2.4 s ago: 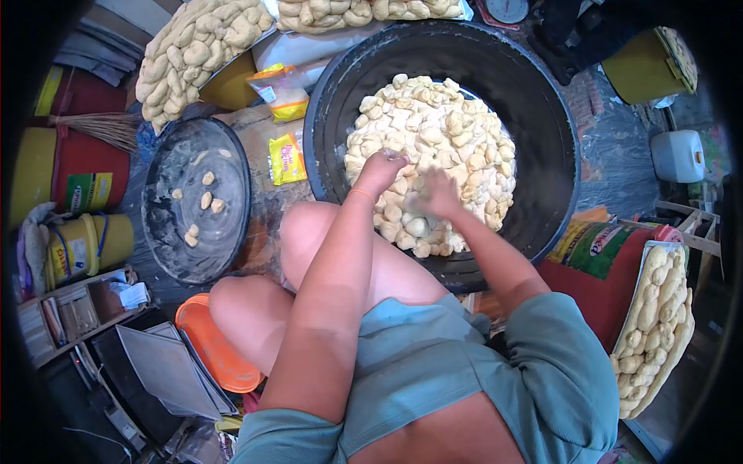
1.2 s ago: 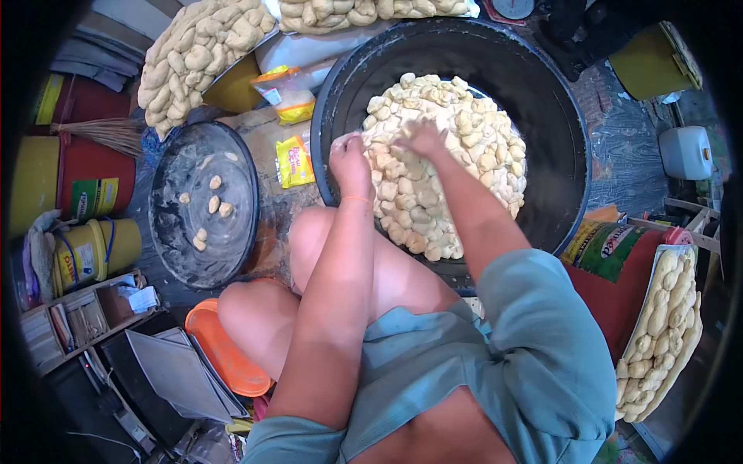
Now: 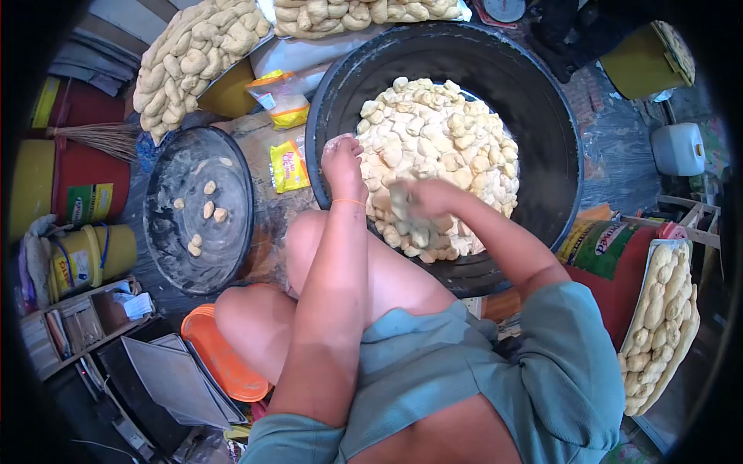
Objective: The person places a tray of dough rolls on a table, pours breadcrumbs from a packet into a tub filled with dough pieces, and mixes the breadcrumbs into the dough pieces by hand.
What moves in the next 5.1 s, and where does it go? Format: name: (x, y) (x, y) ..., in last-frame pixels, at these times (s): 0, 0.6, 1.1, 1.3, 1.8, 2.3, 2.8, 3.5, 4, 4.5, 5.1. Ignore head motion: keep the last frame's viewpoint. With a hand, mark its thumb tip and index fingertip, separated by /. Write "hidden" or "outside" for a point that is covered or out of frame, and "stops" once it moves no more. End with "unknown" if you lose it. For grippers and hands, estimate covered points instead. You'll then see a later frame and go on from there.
handful of dough pieces: hidden (416, 221) (406, 226) (405, 219) (440, 177) (177, 191) (194, 223) stops
left hand: (348, 137)/(350, 136) (355, 138)/(358, 138) (366, 140)/(368, 141) (374, 145)/(376, 146) (362, 145)/(362, 148) (339, 145)/(348, 137) (350, 143)/(353, 145) (366, 143)/(367, 141) (370, 144)/(371, 143) stops
right hand: (411, 216)/(397, 188) (413, 240)/(401, 203) (416, 239)/(395, 213) (406, 236)/(390, 211) (425, 181)/(432, 158) (186, 184)/(182, 132) (416, 255)/(411, 228) (452, 204)/(467, 177) (448, 208)/(465, 178) (440, 191)/(455, 166) (422, 203)/(442, 180)

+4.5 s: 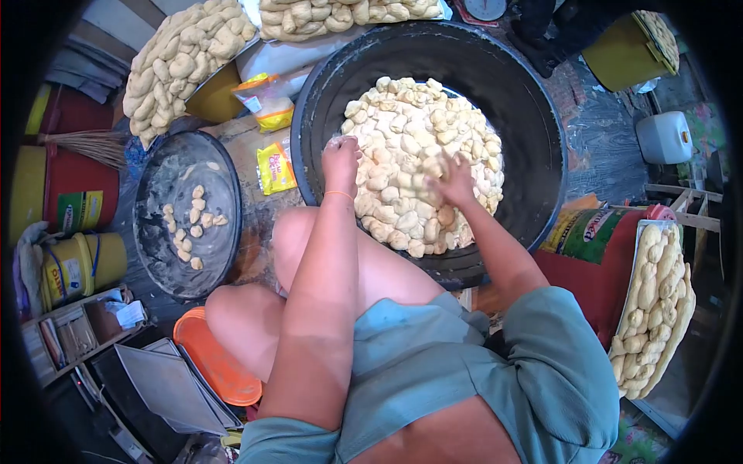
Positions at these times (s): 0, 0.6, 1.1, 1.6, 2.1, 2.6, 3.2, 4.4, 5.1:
clump of stuck-together dough: hidden hidden (406, 186) (410, 199) (398, 155) (407, 149) (366, 147) (393, 158) (409, 166)
left hand: (353, 138)/(354, 138) (355, 140)/(356, 140) (361, 139)/(361, 142) (369, 143)/(368, 145) (394, 151)/(394, 148) (403, 164)/(405, 161) (363, 133)/(368, 134) (383, 141)/(386, 147) (398, 154)/(394, 153)
right hand: (424, 185)/(438, 160) (407, 198)/(426, 175) (404, 204)/(422, 176) (403, 200)/(403, 180) (410, 142)/(416, 126) (421, 121)/(423, 112) (411, 145)/(413, 131) (397, 152)/(395, 141) (437, 168)/(437, 154)

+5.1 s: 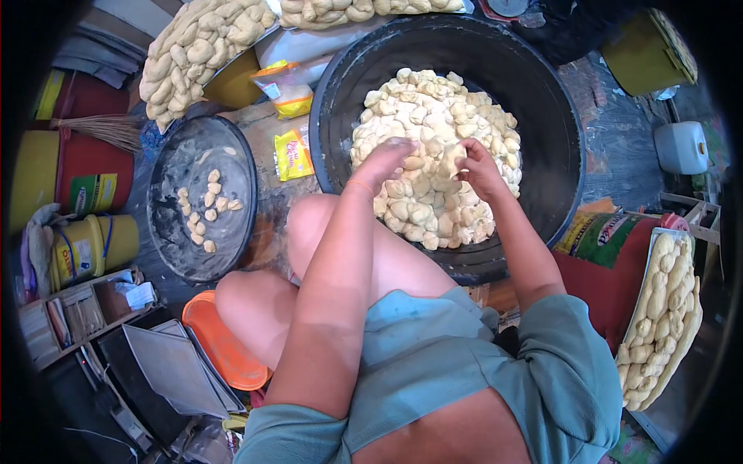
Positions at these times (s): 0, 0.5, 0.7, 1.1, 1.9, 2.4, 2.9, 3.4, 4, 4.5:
clump of stuck-together dough: (427, 158) (409, 150) (404, 143) (430, 179) (424, 145) hidden hidden hidden hidden hidden
left hand: (418, 145)/(413, 144) (406, 147)/(409, 135) (402, 151)/(406, 130) (435, 158)/(417, 149) (410, 142)/(406, 133) (389, 138)/(384, 128) (388, 135)/(385, 131) (384, 131)/(381, 129) (375, 126)/(374, 124) (371, 125)/(371, 124)
right hand: (456, 161)/(456, 147) (447, 138)/(455, 125) (443, 175)/(456, 154) (431, 167)/(431, 150) (449, 129)/(445, 121) (404, 211)/(410, 180) (400, 155)/(407, 137) (420, 164)/(429, 138) (417, 194)/(410, 181) (397, 217)/(381, 193)

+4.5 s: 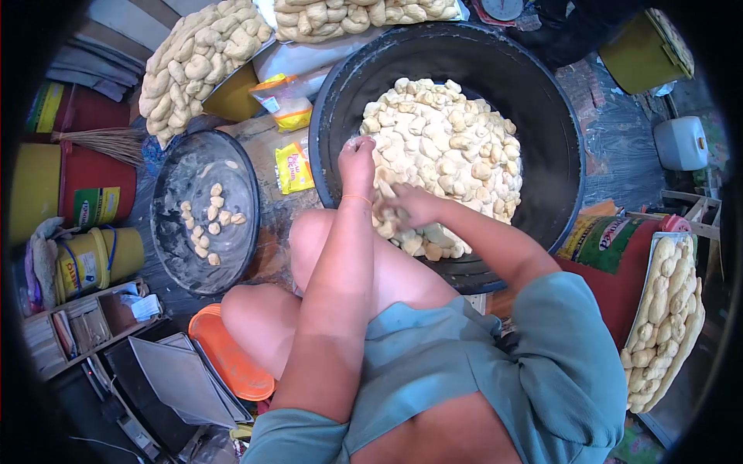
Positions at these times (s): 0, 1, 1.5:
right hand: (398, 230)/(382, 207) (423, 192)/(423, 175) (415, 202)/(411, 186)

